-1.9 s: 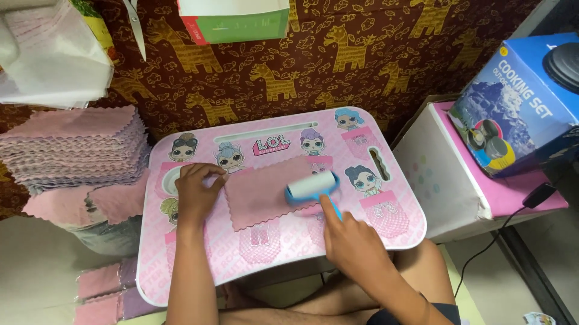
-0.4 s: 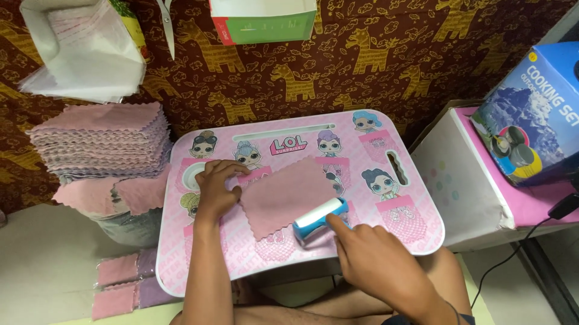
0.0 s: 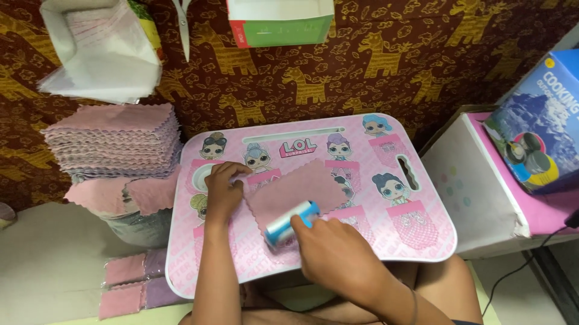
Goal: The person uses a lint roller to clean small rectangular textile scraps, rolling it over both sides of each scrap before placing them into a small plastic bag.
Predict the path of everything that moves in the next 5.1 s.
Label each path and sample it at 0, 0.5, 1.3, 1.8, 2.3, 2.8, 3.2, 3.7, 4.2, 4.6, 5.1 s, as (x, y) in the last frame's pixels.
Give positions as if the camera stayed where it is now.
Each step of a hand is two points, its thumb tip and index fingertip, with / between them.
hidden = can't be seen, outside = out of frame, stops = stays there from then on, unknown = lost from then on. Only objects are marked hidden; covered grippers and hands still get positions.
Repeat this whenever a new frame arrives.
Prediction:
blue-handled lint roller: (293, 223) (270, 191) (268, 224) (261, 202) (318, 244) (344, 165) (273, 180) (306, 173) (357, 176) (283, 208) (312, 201)
left hand: (236, 187)/(251, 174) (234, 182)/(246, 172) (230, 175)/(241, 170) (229, 175)/(236, 167) (247, 198)/(255, 178) (251, 182)/(251, 176) (231, 168)/(243, 163) (241, 175)/(247, 169) (250, 179)/(250, 172) stops
right hand: (311, 244)/(308, 232) (291, 235)/(279, 197) (282, 261)/(278, 228) (277, 244)/(269, 209) (352, 259)/(340, 227) (376, 156)/(363, 149) (304, 174)/(291, 166) (341, 171)/(327, 163) (399, 169)/(380, 158) (318, 204)/(301, 195) (349, 203)/(335, 191)

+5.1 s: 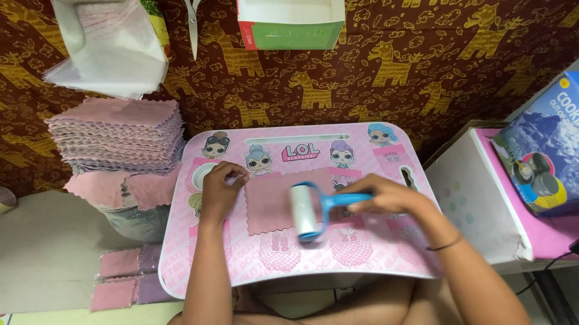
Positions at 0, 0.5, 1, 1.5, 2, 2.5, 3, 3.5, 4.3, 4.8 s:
blue-handled lint roller: (312, 208) (372, 180) (374, 177) (374, 177) (374, 177) (371, 180) (363, 177) (317, 188) (328, 184) (366, 180)
pink and grey cloth scrap: (288, 202) (298, 200) (297, 201) (293, 205) (303, 195) (310, 203) (313, 211) stops
left hand: (247, 180)/(248, 176) (248, 181)/(251, 178) (243, 179)/(247, 174) (234, 174)/(244, 171) (232, 170)/(245, 169) (273, 205)/(270, 174) (273, 194)/(268, 168) (246, 177)/(255, 167) (263, 189)/(261, 178) (261, 185)/(263, 179)
right hand: (349, 212)/(336, 199) (410, 182)/(398, 170) (309, 181)/(293, 175) (293, 192)/(289, 184) (318, 238)/(306, 227) (394, 175)/(396, 174) (389, 167)/(396, 177) (333, 176)/(345, 186) (345, 171)/(351, 177) (383, 167)/(390, 170)

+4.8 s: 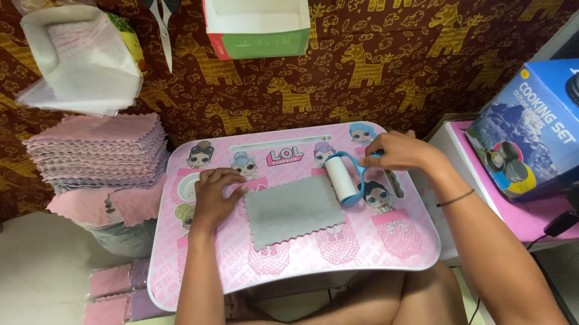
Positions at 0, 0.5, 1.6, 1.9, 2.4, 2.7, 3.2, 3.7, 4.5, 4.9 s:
blue-handled lint roller: (348, 176) (284, 215) (356, 194) (346, 212) (326, 174) (326, 180) (342, 224) (298, 186) (307, 231) (269, 207)
left hand: (245, 187)/(248, 182) (247, 191)/(247, 182) (237, 193)/(245, 188) (257, 222)/(249, 189) (261, 234)/(249, 204) (260, 235)/(248, 204) (260, 237)/(246, 207) (262, 237)/(249, 207) (253, 234)/(241, 211) (228, 229)/(232, 208)
right hand: (363, 162)/(371, 164) (300, 201)/(309, 204) (390, 214)/(373, 188) (367, 239)/(359, 211) (336, 203)/(337, 172) (341, 215)/(338, 184) (364, 254)/(357, 225) (312, 212)/(306, 189) (324, 265)/(321, 229) (280, 240)/(280, 211)

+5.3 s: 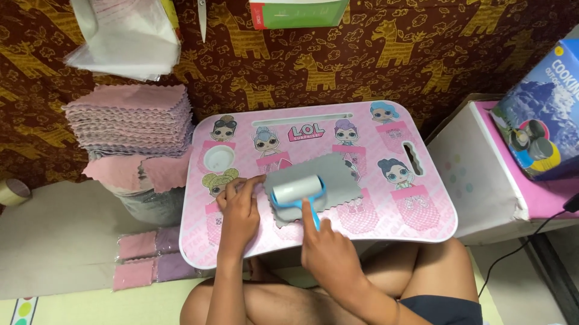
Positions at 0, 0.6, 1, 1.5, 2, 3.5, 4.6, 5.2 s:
blue-handled lint roller: (299, 193) (291, 208) (271, 167) (310, 227) (371, 148) (380, 136) stops
pink and grey cloth scrap: (317, 186) (315, 185) (315, 185) (311, 186) (314, 180) (321, 170) (301, 171) (306, 175)
left hand: (256, 199)/(265, 177) (249, 190)/(253, 176) (242, 183)/(246, 172) (275, 198)/(267, 182) (277, 194)/(265, 178) (239, 180)/(282, 186) (279, 164)/(274, 157) (270, 170)/(275, 167)
right hand: (315, 235)/(310, 198) (305, 247)/(301, 210) (284, 203)/(278, 171) (332, 252)/(322, 231) (406, 147)/(396, 137) (314, 159)/(314, 144) (312, 159)/(312, 155) (323, 156)/(317, 156)

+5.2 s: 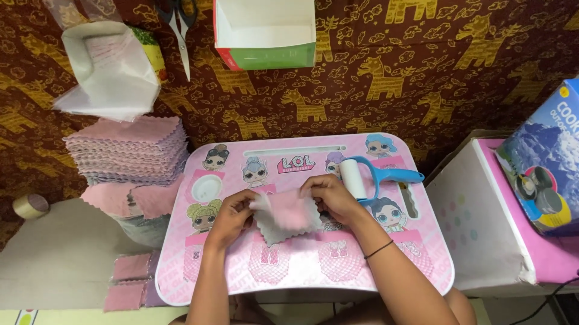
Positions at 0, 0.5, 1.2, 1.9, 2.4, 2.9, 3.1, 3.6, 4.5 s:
blue-handled lint roller: (362, 178) (362, 178) (362, 178) (362, 178) (362, 180) (348, 177) (306, 203) (304, 215) (263, 217)
pink and grey cloth scrap: (288, 214) (286, 214) (282, 213) (281, 208) (292, 220) (294, 228) (288, 233) stops
left hand: (255, 206)/(259, 203) (248, 206)/(257, 195) (248, 203)/(256, 192) (262, 202)/(260, 182) (271, 224)/(276, 195) (258, 205)/(262, 194) (268, 212)/(269, 199) (265, 214)/(267, 192) (240, 200)/(253, 187)
right hand: (308, 195)/(302, 195) (311, 195)/(302, 198) (311, 197)/(297, 201) (321, 185)/(298, 181) (376, 171)/(373, 167) (370, 171)/(370, 185) (329, 197)/(326, 196) (320, 208)/(321, 211) (281, 212)/(300, 220)

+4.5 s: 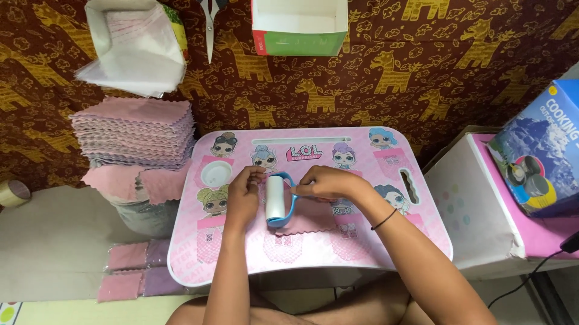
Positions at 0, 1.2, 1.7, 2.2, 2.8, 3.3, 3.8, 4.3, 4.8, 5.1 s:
blue-handled lint roller: (282, 197) (338, 212) (292, 226) (358, 211) (332, 223) (313, 190) (336, 242) (311, 241) (290, 208) (306, 237)
left hand: (254, 183)/(267, 170) (278, 202)/(282, 188) (270, 199)/(277, 187) (278, 201)/(282, 190) (272, 203)/(282, 190) (270, 203)/(280, 181) (274, 201)/(280, 195) (277, 196)/(272, 210) (261, 175)/(268, 187) (264, 176)/(269, 188)
right hand: (298, 193)/(317, 201) (353, 204)/(378, 212) (306, 219)/(334, 228) (376, 207)/(401, 219) (347, 251)/(346, 224) (327, 230)/(325, 198) (354, 281)/(353, 248) (328, 270)/(325, 241) (310, 250)/(302, 213) (329, 275)/(324, 243)

